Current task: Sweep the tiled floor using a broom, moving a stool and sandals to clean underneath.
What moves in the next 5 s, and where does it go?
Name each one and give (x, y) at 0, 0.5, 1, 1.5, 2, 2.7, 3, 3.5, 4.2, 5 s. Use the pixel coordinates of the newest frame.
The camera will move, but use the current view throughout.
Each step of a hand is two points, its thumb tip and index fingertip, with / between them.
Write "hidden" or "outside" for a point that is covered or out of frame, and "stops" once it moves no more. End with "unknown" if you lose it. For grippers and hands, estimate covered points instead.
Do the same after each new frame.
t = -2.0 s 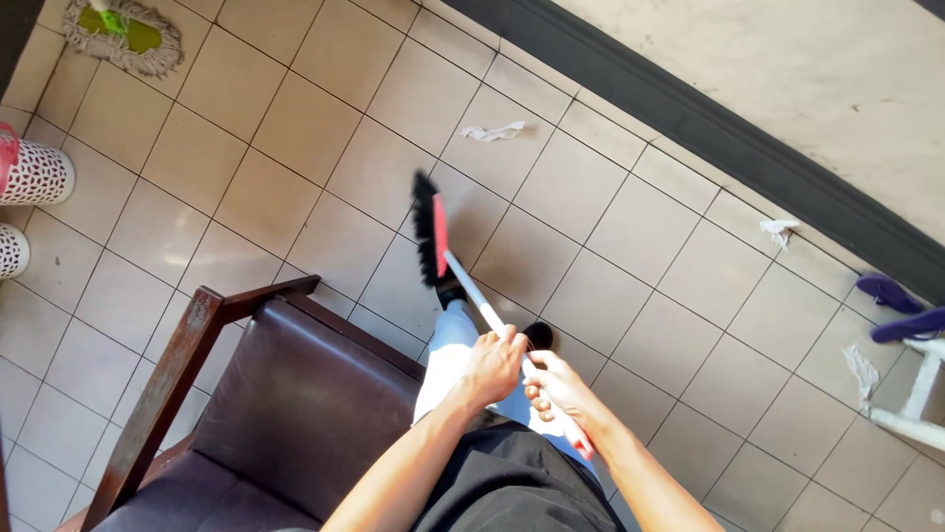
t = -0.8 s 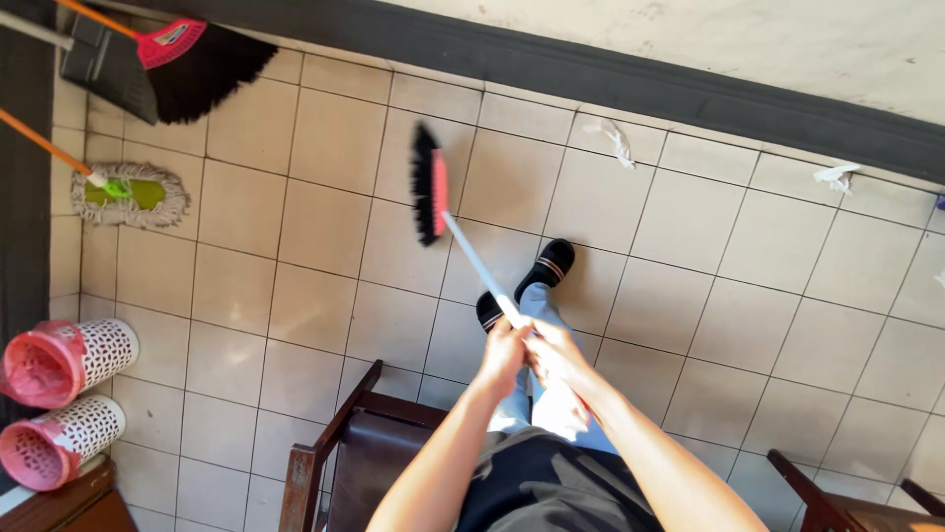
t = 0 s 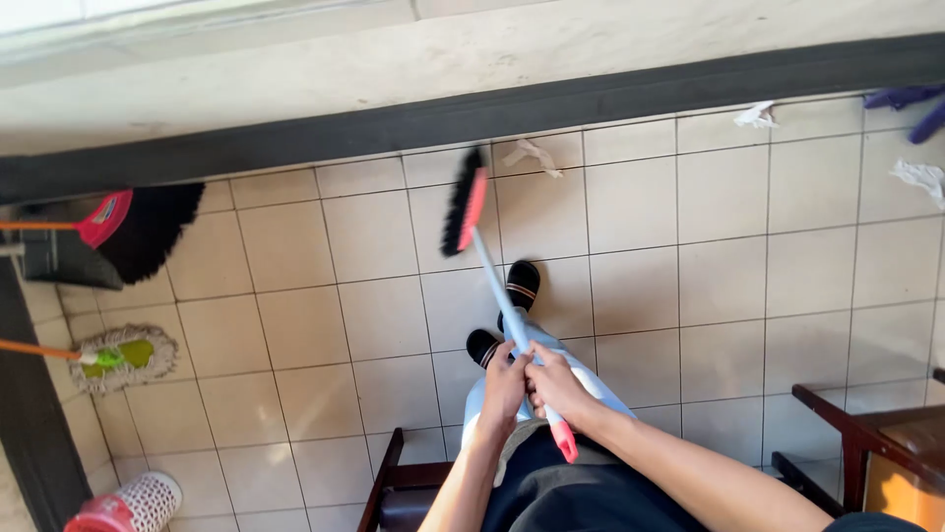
red and black broom with grey handle: (481, 248) (497, 235) (429, 289) (505, 315) (364, 373) (451, 345) (499, 362) (610, 367) (660, 368) (808, 408)
left hand: (527, 350)/(526, 342) (537, 314)/(539, 313) (496, 388)/(495, 382) (511, 404)/(517, 406) (436, 435)/(440, 440) (496, 458)/(497, 456) (530, 423)/(536, 429) (614, 458)/(619, 464) (646, 449)/(645, 464) (666, 408)/(658, 407)
right hand: (525, 368)/(519, 341) (536, 328)/(529, 318) (495, 407)/(482, 386) (496, 436)/(508, 402) (435, 473)/(427, 445) (490, 505)/(493, 462) (536, 471)/(529, 449) (648, 525)/(640, 484) (674, 512)/(674, 492) (761, 511)/(750, 503)

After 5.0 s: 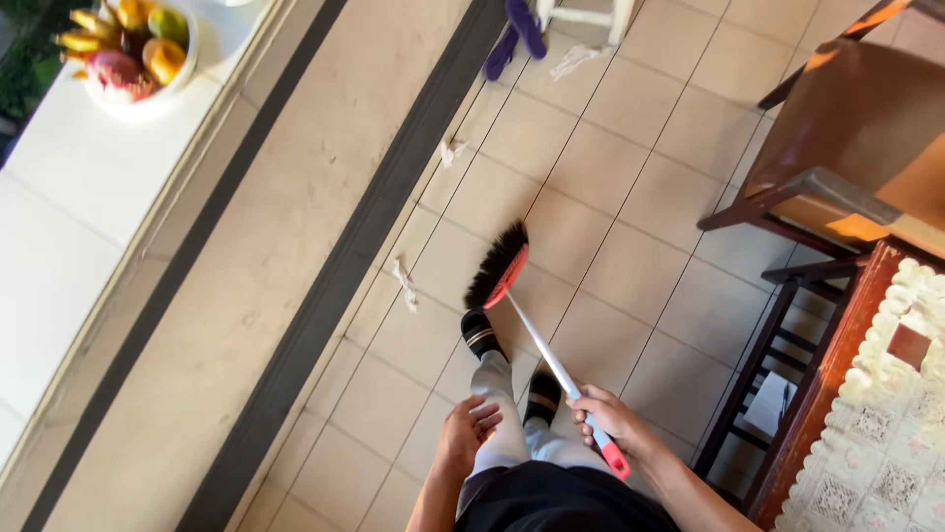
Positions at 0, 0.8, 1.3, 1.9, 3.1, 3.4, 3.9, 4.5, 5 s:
red and black broom with grey handle: (518, 310) (569, 111) outside outside outside outside outside outside outside
left hand: (472, 403)/(486, 402) (514, 149)/(522, 164) (675, 20)/(676, 42) outside outside outside outside outside outside
right hand: (571, 402)/(571, 402) (584, 208)/(589, 213) (745, 45)/(746, 56) outside outside outside outside outside outside

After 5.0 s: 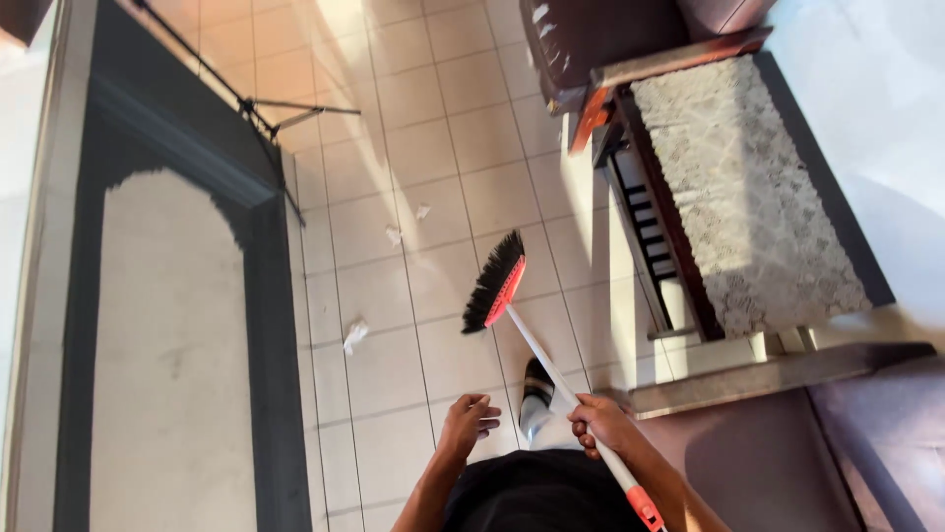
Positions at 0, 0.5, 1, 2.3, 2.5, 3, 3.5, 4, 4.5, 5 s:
red and black broom with grey handle: (521, 325) (476, 150) (433, 30) outside outside (513, 42) (512, 33) (530, 102) (528, 143) (505, 51)
left hand: (484, 398)/(489, 400) (402, 210)/(410, 217) (459, 71)/(464, 95) (455, 31)/(456, 37) (441, 2)/(446, 17) (452, 57)/(453, 63) (437, 52)/(449, 54) (449, 85)/(457, 94) (463, 121)/(465, 125) (433, 54)/(441, 62)
right hand: (572, 416)/(562, 407) (513, 198)/(515, 200) (453, 65)/(459, 76) outside outside (446, 1)/(452, 17) (428, 7)/(441, 27) (438, 32)/(449, 59) (462, 73)/(465, 83) (425, 7)/(433, 30)

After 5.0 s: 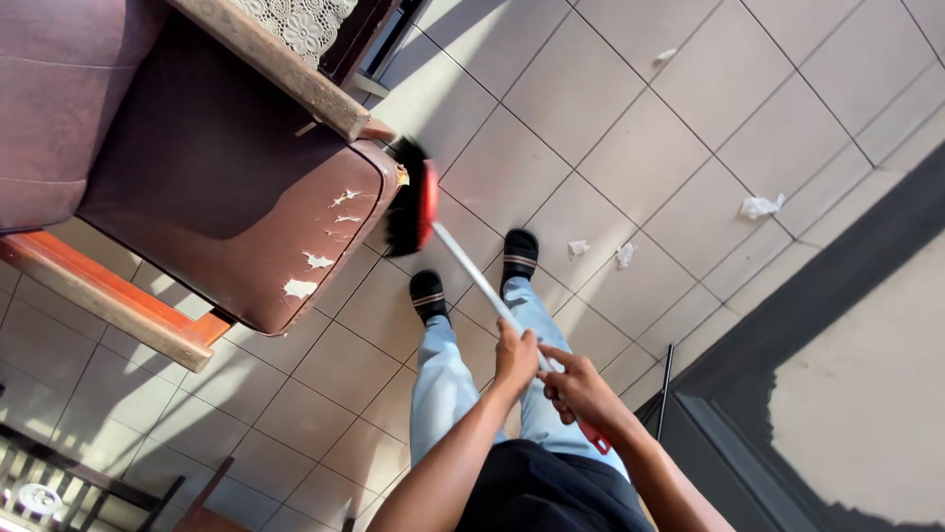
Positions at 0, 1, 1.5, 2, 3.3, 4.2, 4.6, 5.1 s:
red and black broom with grey handle: (449, 242) (522, 311) (509, 465) outside (549, 466) (568, 410) (549, 442) (685, 327)
left hand: (532, 328)/(516, 317) (490, 398)/(485, 389) (424, 528)/(416, 516) outside (482, 448)/(486, 453) (477, 392)/(490, 390) (460, 422)/(474, 411) (558, 309)/(566, 316)
right hand: (543, 377)/(537, 346) (470, 453)/(488, 425) (442, 507)/(435, 495) (358, 524)/(352, 526) (479, 464)/(480, 452) (477, 436)/(491, 413) (462, 434)/(475, 424) (579, 378)/(582, 357)

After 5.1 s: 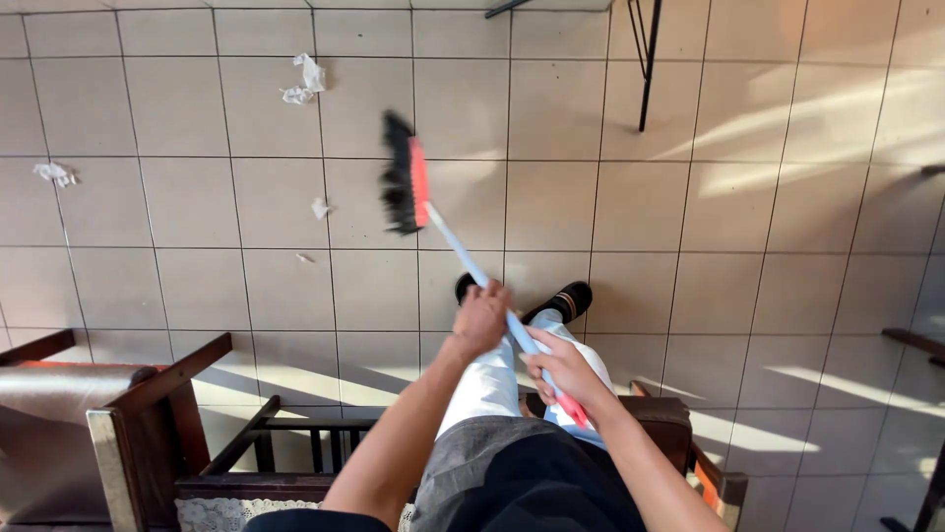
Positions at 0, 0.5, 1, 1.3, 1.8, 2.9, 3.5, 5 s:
red and black broom with grey handle: (442, 226) (452, 211) (542, 161) (436, 160) (442, 47) (245, 12) (102, 93) (177, 230)
left hand: (503, 317)/(505, 302) (501, 276)/(503, 266) (594, 260)/(587, 248) (491, 233)/(494, 225) (472, 166)/(473, 155) (310, 103)/(315, 92) (231, 54)/(215, 75) (238, 153)/(218, 155)
right hand: (526, 360)/(516, 331) (512, 301)/(500, 288) (581, 300)/(582, 263) (495, 242)/(488, 222) (432, 182)/(441, 148) (242, 72)/(248, 72) (210, 56)/(221, 74) (195, 152)/(203, 152)

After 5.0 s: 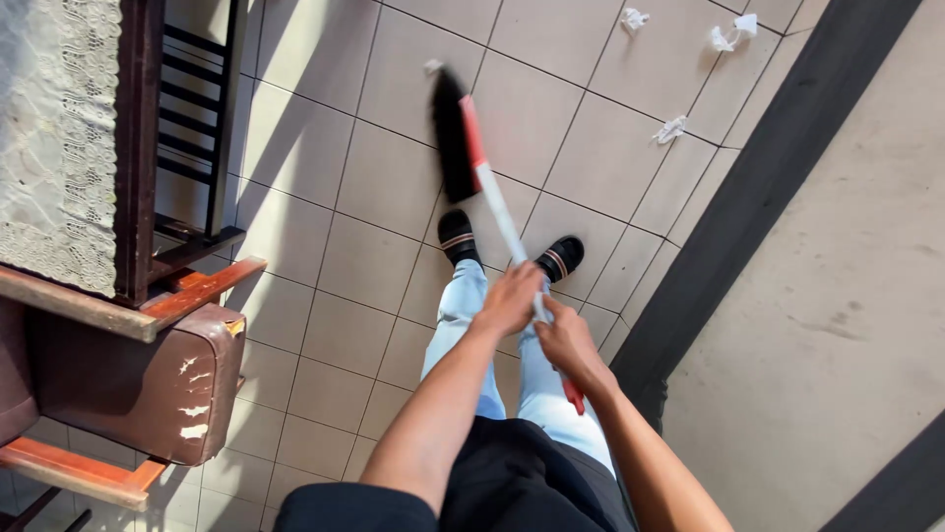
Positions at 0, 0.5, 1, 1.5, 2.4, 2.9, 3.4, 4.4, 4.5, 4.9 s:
red and black broom with grey handle: (490, 191) (345, 217) (470, 141) (276, 181) (412, 55) outside outside outside outside (579, 267)
left hand: (532, 299)/(538, 285) (434, 308)/(430, 305) (505, 285)/(504, 277) (375, 255)/(369, 226) (499, 197)/(500, 159) (576, 61)/(605, 16) outside (580, 61)/(606, 61) (558, 124)/(584, 120) (447, 248)/(456, 261)
right hand: (537, 323)/(542, 296) (428, 342)/(429, 309) (476, 318)/(497, 281) (372, 255)/(361, 239) (500, 178)/(496, 156) (577, 58)/(591, 32) outside (567, 68)/(597, 61) (533, 133)/(561, 120) (425, 238)/(446, 248)

